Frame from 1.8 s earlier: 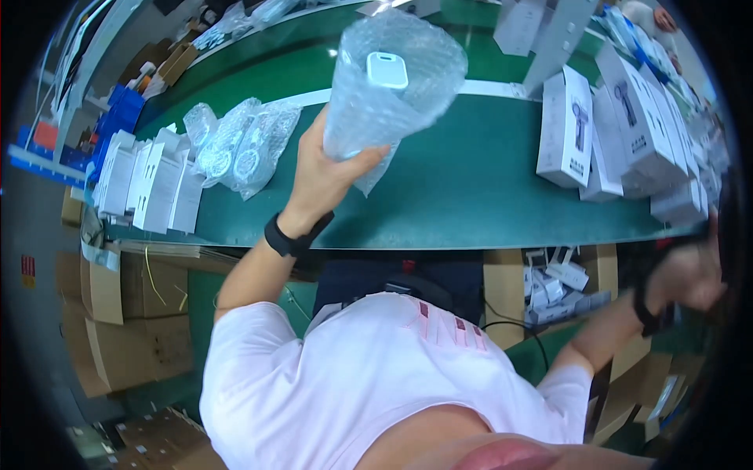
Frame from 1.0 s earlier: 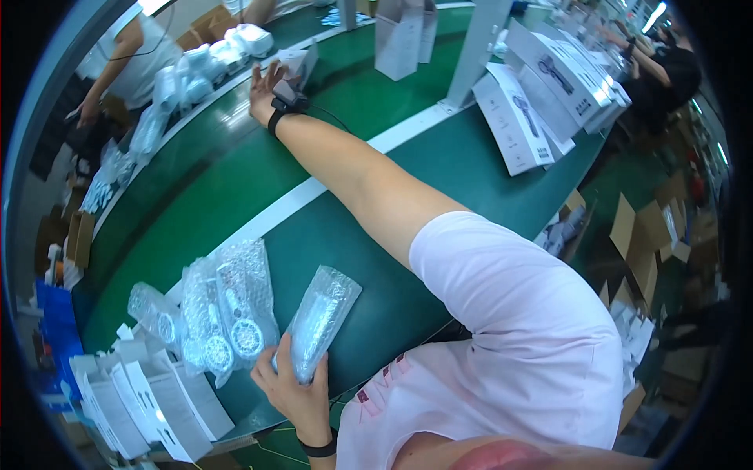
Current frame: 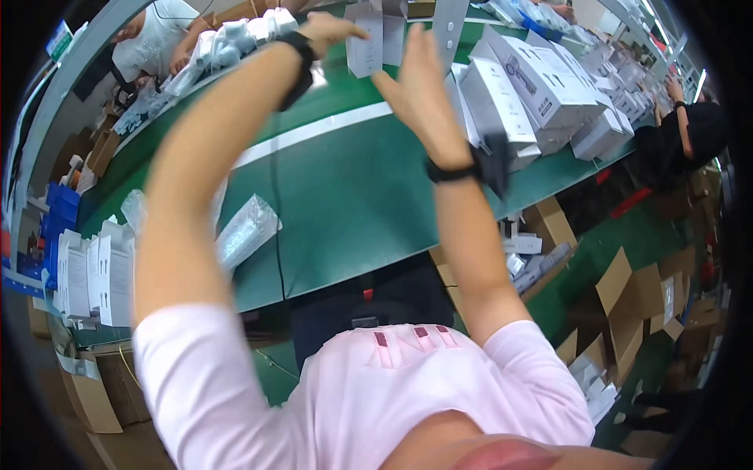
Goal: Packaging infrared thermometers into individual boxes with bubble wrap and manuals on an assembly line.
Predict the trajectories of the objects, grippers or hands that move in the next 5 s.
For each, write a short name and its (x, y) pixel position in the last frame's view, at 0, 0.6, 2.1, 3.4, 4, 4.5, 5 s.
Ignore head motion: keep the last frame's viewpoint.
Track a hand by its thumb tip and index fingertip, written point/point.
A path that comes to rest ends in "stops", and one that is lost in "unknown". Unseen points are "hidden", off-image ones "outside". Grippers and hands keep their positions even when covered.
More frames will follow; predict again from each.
bubble-wrapped device: (245, 233) (245, 233) (250, 228) (429, 255) (535, 249) (234, 242) (210, 290)
white product box: (365, 42) (324, 47) (365, 154) (365, 154) (299, 161) (277, 270) (288, 260)
white product box: (394, 33) (372, 49) (425, 148) stops
left hand: (358, 51)/(353, 33) (329, 43)/(307, 36) (248, 264)/(237, 232) (350, 103)/(314, 114) (320, 223)/(246, 148) (301, 263)/(248, 231) (317, 254)/(257, 214)
right hand: (389, 78)/(429, 32) (367, 33)/(391, 22) (350, 220)/(366, 161) (487, 168)/(455, 164) (628, 144)/(598, 124) (275, 138)/(197, 141) (243, 325)/(199, 282)

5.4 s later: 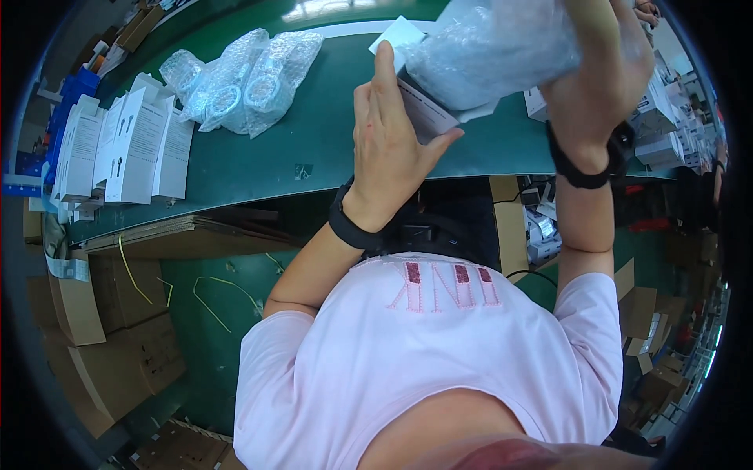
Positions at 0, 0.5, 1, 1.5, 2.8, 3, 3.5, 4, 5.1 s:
bubble-wrapped device: (488, 56) (404, 73) (411, 78) (404, 84) hidden hidden hidden hidden hidden
white product box: (426, 108) (395, 101) (404, 106) (402, 119) (408, 111) (403, 111) (401, 107) (668, 245) hidden
small accessory packet: hidden hidden (483, 77) (411, 83) hidden hidden hidden hidden hidden
bubble-wrapped device: hidden hidden hidden hidden hidden hidden outside outside (493, 4)
left hand: (447, 131)/(380, 44) (410, 151)/(308, 72) (402, 97)/(421, 57) (384, 57)/(389, 47) (404, 131)/(398, 71) (398, 135)/(371, 56) (349, 111)/outside outside outside
right hand: outside outside (482, 62)/(477, 55) (435, 56)/(441, 43) (434, 104)/(401, 74) (429, 110)/(386, 94) (396, 127)/(397, 58) (684, 252)/(697, 263) (687, 169)/(679, 176)

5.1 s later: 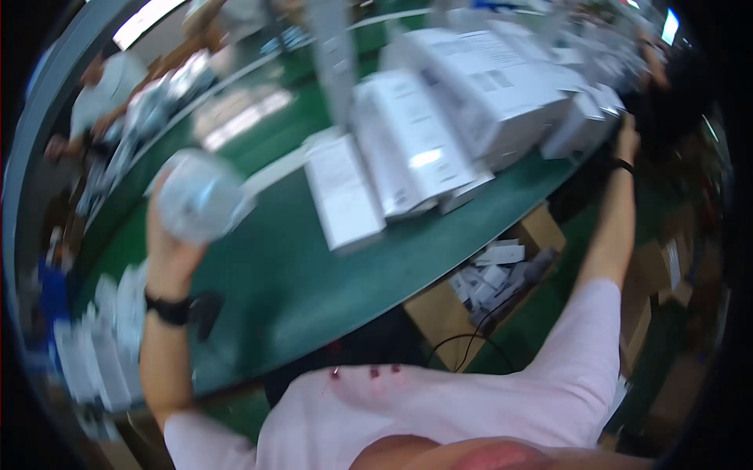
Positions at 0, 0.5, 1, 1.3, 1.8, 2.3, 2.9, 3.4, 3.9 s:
white product box: (344, 192) (344, 192) (344, 192) (344, 192) (346, 170) (339, 178) (185, 218) (199, 290) (223, 358)
bubble-wrapped device: (202, 197) (205, 311) (167, 320) (295, 313) (352, 287) (341, 283) (350, 300) (346, 296) (171, 355)
small accessory packet: hidden hidden hidden hidden hidden hidden (237, 259) (233, 298) hidden
left hand: (161, 179)/(182, 163) (175, 318)/(200, 284) (141, 353)/(148, 309) (199, 292)/(245, 292) (326, 123)/(313, 155) (313, 141)/(312, 160) (238, 214)/(238, 182) (147, 182)/(145, 152) (176, 299)/(190, 274)
right hand: (625, 107)/(619, 120) (247, 355)/(216, 348) (196, 350)/(177, 343) (282, 335)/(282, 264) (346, 276)/(361, 214) (319, 270)/(350, 206) (344, 242)/(326, 244) (359, 262)/(330, 216) (75, 315)/(76, 324)

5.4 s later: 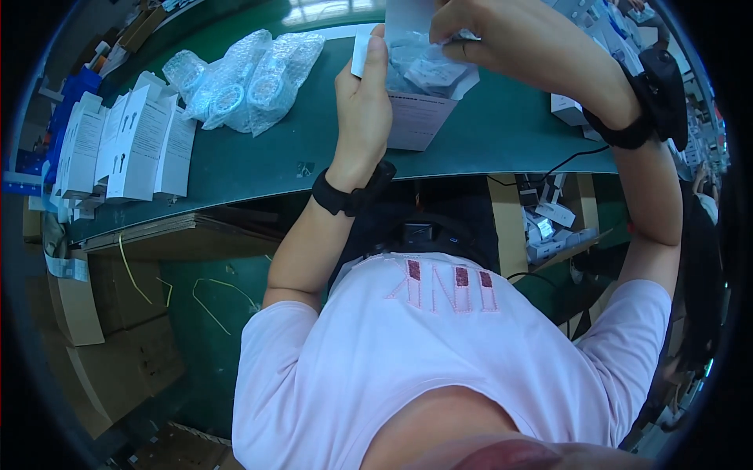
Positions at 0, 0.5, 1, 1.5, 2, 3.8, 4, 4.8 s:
white product box: (418, 106) (416, 105) (421, 96) (422, 97) (413, 86) (631, 154) (643, 163) hidden
bubble-wrapped device: (421, 68) (395, 57) hidden hidden hidden hidden hidden hidden
bubble-wrapped device: hidden hidden hidden hidden (527, 9) (527, 9) (527, 9) outside
left hand: (379, 40)/(392, 28) (397, 88)/(363, 46) (411, 107)/(395, 51) (409, 112)/(403, 52) (383, 108)/(386, 61) outside outside (399, 13)/(430, 9)
right hand: (453, 52)/(447, 38) (456, 79)/(423, 75) (437, 78)/(401, 31) (451, 98)/(421, 72) (421, 112)/(404, 58) (640, 156)/(652, 159) (660, 167)/(667, 165) outside

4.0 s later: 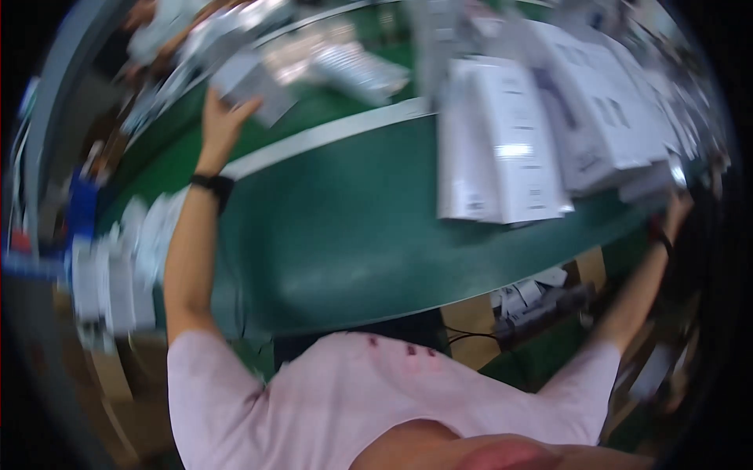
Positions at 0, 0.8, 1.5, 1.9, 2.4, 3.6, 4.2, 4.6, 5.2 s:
white product box: (249, 85) (169, 177) (201, 240) stops
bubble-wrapped device: (359, 73) (306, 87) (107, 270) (146, 315) (181, 318) (127, 222) (226, 61) (131, 135) hidden
white product box: hidden hidden hidden (351, 44) (351, 44) (351, 44) (351, 44) (347, 37) (207, 335)
left hand: (257, 98)/(241, 74) (201, 192)/(225, 169) (187, 253)/(131, 181) (204, 322)/(195, 281) (244, 345)/(246, 282) (123, 304)/(127, 242) (167, 308)/(162, 289) (165, 333)/(155, 310) (266, 368)/(192, 273)
right hand: (675, 182)/(684, 175) (334, 65)/(365, 27) (140, 237)/(146, 198) (180, 351)/(143, 350) (167, 385)/(138, 384) (191, 117)/(214, 110) (250, 46)/(268, 34) (375, 50)/(405, 36) (308, 282)/(342, 244)

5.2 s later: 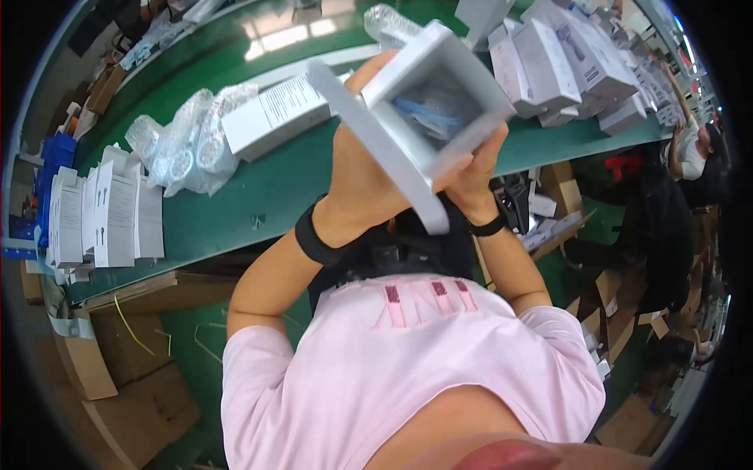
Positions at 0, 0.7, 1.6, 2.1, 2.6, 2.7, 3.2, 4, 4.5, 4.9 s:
white product box: (277, 117) (277, 117) (277, 117) (277, 117) (277, 117) (277, 117) (277, 117) (277, 117) (271, 119) (329, 66)
bubble-wrapped device: (394, 26) (394, 26) (413, 51) (400, 51) (469, 64) (473, 63) (458, 88) (454, 160) (467, 133) (512, 41)
white product box: (429, 112) (420, 148) (589, 54) (561, 46) (562, 55) stops
left hand: (462, 168)/(399, 63) (447, 163)/(384, 62) (414, 30)/(382, 36) (409, 42)/(364, 31) (468, 105)/(452, 41) (459, 117)/(443, 52) (460, 144)/(443, 75) (414, 152)/(392, 137) (292, 74)/(286, 79) (308, 62)/(310, 36)
right hand: (420, 142)/(468, 97) (417, 142)/(471, 90) (602, 83)/(625, 74) (560, 73)/(604, 64) (526, 95)/(563, 53) (512, 101)/(528, 67) (455, 128)/(441, 105) (496, 111)/(457, 81) (496, 75)/(472, 58) (574, 44)/(571, 8)

